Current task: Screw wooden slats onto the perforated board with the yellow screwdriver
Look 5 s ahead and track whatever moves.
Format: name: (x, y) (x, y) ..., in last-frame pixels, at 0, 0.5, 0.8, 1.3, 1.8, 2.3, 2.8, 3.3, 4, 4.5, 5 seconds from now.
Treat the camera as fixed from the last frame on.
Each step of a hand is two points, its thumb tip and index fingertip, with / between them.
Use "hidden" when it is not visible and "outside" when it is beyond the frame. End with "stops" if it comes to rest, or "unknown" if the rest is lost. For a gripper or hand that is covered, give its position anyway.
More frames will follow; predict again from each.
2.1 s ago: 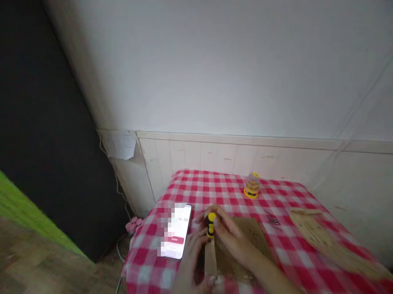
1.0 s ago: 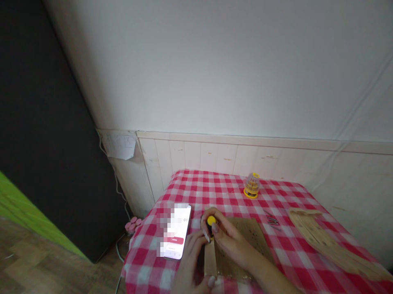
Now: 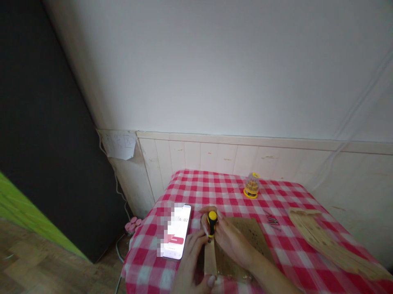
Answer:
left hand: (213, 276)/(210, 240) (213, 277)/(210, 238) (214, 279)/(208, 239) (213, 277)/(210, 239) (211, 276)/(208, 238) (211, 275)/(204, 226) (210, 276)/(202, 228) (212, 277)/(205, 237) (207, 274)/(204, 234) (211, 273)/(212, 235) (209, 269)/(211, 236)
right hand: (218, 210)/(201, 219) (212, 223)/(208, 223) (217, 213)/(201, 223) (213, 218)/(209, 220) (212, 220)/(204, 225) (220, 207)/(203, 220) (213, 217)/(205, 220) (215, 211)/(199, 222) (211, 223)/(204, 220) (218, 211)/(203, 211) (215, 212)/(200, 211)

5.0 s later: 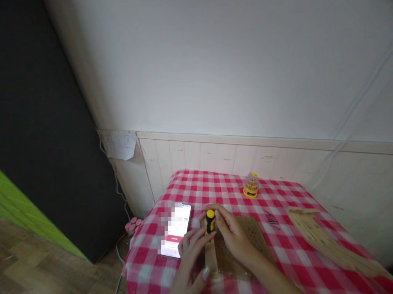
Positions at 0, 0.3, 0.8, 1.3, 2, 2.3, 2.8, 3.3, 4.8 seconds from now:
left hand: (210, 267)/(211, 234) (210, 266)/(211, 235) (209, 267)/(211, 235) (207, 268)/(209, 237) (209, 274)/(201, 227) (210, 277)/(199, 227) (209, 278)/(200, 226) (211, 279)/(200, 225) (212, 278)/(203, 225)
right hand: (215, 210)/(201, 210) (214, 213)/(201, 213) (212, 214)/(203, 216) (211, 220)/(200, 209) (213, 218)/(200, 217) (213, 218)/(201, 218) (212, 220)/(209, 220) (216, 210)/(214, 212) (230, 207)/(228, 209)

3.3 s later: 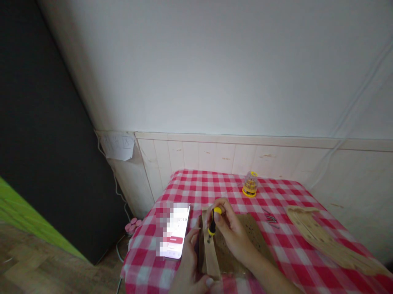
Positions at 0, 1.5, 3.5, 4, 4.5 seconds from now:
yellow and black screwdriver: (214, 222) hidden hidden hidden (265, 286)
left hand: (210, 280)/(198, 226) (210, 279)/(202, 225) (221, 283)/(197, 229) (221, 287)/(198, 230) (222, 280)/(201, 229)
right hand: (214, 210)/(212, 212) (229, 206)/(227, 208) unknown

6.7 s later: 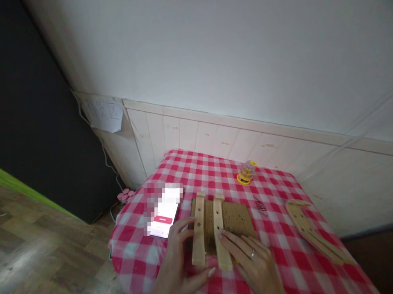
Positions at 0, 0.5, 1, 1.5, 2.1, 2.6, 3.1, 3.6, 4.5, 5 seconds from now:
left hand: (208, 260)/(197, 233) (212, 256)/(205, 225) (208, 251)/(212, 230) (211, 252)/(212, 230) (210, 247)/(217, 226) (213, 244)/(221, 229) (214, 243)/(221, 228) (214, 243)/(220, 230) (212, 238)/(217, 228) (214, 240)/(220, 229)
right hand: (238, 248)/(219, 237) (238, 244)/(217, 236) (237, 244)/(216, 235) (232, 243)/(214, 235) (228, 240)/(214, 234) (234, 240)/(216, 235) (234, 240)/(215, 236) (234, 241)/(217, 236) (231, 245)/(216, 236) (237, 246)/(218, 240)

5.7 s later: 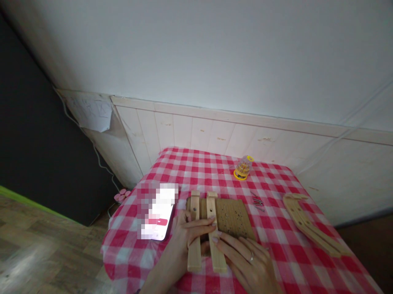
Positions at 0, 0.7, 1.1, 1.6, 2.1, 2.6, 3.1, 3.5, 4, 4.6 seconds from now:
yellow and black screwdriver: hidden hidden (262, 247) (276, 242) (278, 238) stops
small dark screw: hidden hidden hidden hidden hidden (261, 210) (219, 212) (215, 210) stops
right hand: (233, 249)/(214, 240) (232, 245)/(214, 240) (252, 245)/(242, 225) (265, 235)/(251, 219) (264, 209)/(262, 211) (260, 208)/(261, 210) (226, 216)/(225, 222) (220, 208)/(219, 213) (215, 205)/(209, 208) (213, 205)/(212, 213)

